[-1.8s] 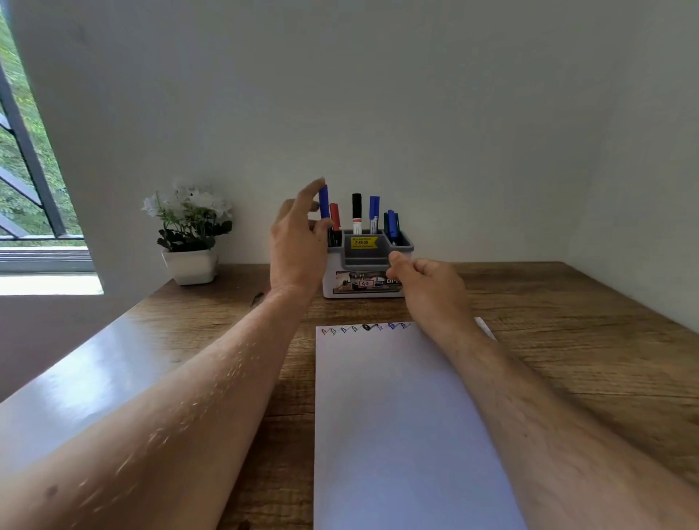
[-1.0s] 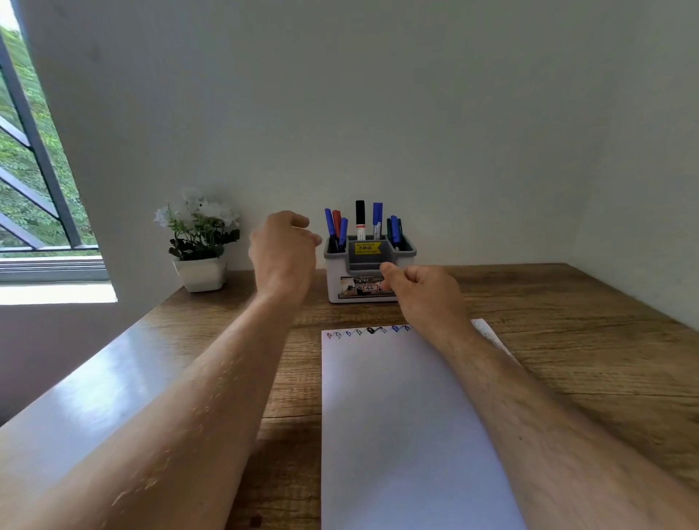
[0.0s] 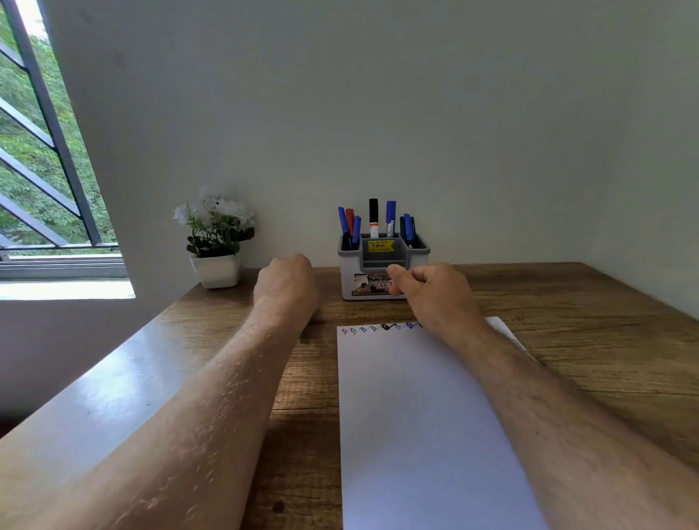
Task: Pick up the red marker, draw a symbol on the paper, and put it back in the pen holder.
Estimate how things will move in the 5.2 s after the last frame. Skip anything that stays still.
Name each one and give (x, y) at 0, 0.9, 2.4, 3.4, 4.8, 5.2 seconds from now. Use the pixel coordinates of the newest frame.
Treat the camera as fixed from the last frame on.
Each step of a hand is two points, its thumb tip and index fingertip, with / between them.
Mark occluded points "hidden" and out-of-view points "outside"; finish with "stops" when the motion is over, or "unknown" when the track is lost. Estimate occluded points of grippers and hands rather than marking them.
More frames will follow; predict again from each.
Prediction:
red marker: hidden (352, 237) (393, 241) (396, 247) (469, 262) (468, 287)
left hand: (311, 289)/(305, 285) (358, 234)/(352, 227) (383, 210)/(389, 224) (364, 206)/(375, 217) (400, 325)/(394, 310) (403, 322)/(395, 312)
right hand: (392, 262)/(391, 286) (393, 259)/(386, 264) (392, 240)/(380, 246) (387, 244)/(389, 271) (429, 270)/(426, 279) (427, 304)/(436, 310)

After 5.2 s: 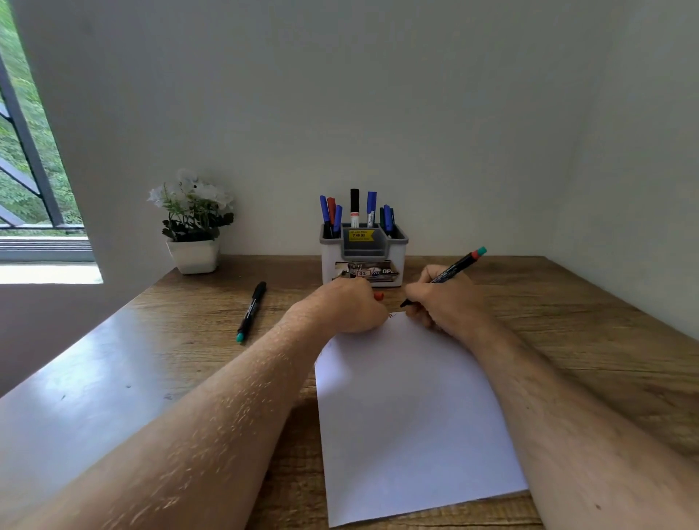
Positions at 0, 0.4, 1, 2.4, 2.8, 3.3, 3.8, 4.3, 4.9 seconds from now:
red marker: (443, 276) (438, 278) (438, 279) (438, 260) (435, 260) (407, 253) (370, 257) (368, 259) (334, 209)
left hand: (382, 308)/(374, 299) (385, 310)/(375, 300) (385, 310)/(374, 296) (376, 292)/(371, 276) (397, 275)/(385, 269) (368, 248)/(369, 240) (338, 237)/(333, 229) (342, 244)/(336, 232) (337, 207)/(304, 169)
right hand: (405, 291)/(413, 297) (403, 292)/(417, 301) (403, 291)/(415, 301) (419, 258)/(405, 260) (413, 252)/(413, 256) (423, 249)/(404, 247) (387, 268)/(386, 259) (386, 260)/(382, 275) (384, 259)/(385, 253)

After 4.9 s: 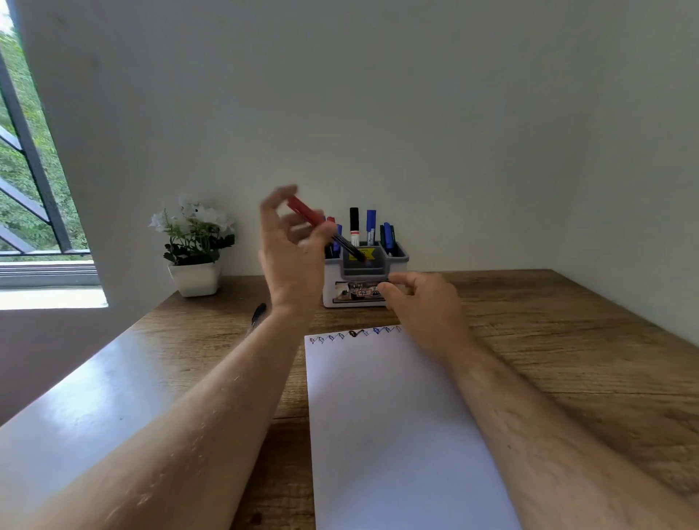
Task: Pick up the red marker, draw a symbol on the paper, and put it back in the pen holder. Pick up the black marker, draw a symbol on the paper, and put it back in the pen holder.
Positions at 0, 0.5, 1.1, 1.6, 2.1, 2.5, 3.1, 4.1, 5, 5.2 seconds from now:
black marker with teal end: (258, 316) (258, 316) (258, 316) hidden hidden hidden (363, 277) (377, 268) (404, 272) (425, 273)
left hand: (332, 227)/(297, 191) (320, 219)/(295, 195) (329, 239)/(331, 234) (314, 240)/(320, 235) (277, 299)/(277, 292) (290, 307)/(284, 298) (357, 258)/(348, 219) (372, 253)/(376, 253) (339, 249)/(347, 234) (351, 266)/(366, 247)
right hand: (381, 278)/(384, 271) (374, 291)/(372, 277) (368, 296)/(365, 286) (368, 298)/(364, 290) (368, 301)/(363, 295) (368, 300)/(363, 295) (381, 259)/(365, 270) (380, 265)/(374, 295) (401, 254)/(392, 233) (426, 253)/(406, 243)

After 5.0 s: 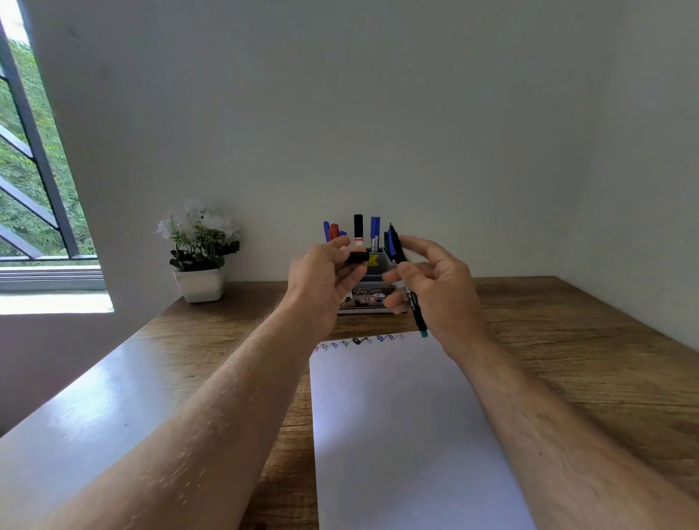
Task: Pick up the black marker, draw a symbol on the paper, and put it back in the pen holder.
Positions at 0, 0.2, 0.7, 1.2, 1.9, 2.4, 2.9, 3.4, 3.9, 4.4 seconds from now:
black marker with teal end: (408, 282) (428, 282) (451, 301) (453, 303) (453, 303) (458, 295) (439, 279) (424, 276) (400, 271) (387, 274)
left hand: (344, 256)/(351, 241) (355, 273)/(370, 254) (394, 340)/(396, 332) (397, 341)/(407, 338) (396, 340)/(406, 338) (389, 303)/(401, 296) (348, 265)/(362, 260) (357, 259)/(358, 257) (354, 255)/(344, 258) (352, 260)/(340, 260)
right hand: (405, 261)/(396, 240) (430, 261)/(410, 250) (419, 309)/(417, 318) (416, 320)/(427, 328) (417, 319)/(428, 327) (418, 309)/(429, 316) (423, 271)/(406, 272) (407, 270)/(409, 273) (406, 269)/(403, 267) (400, 271)/(396, 280)

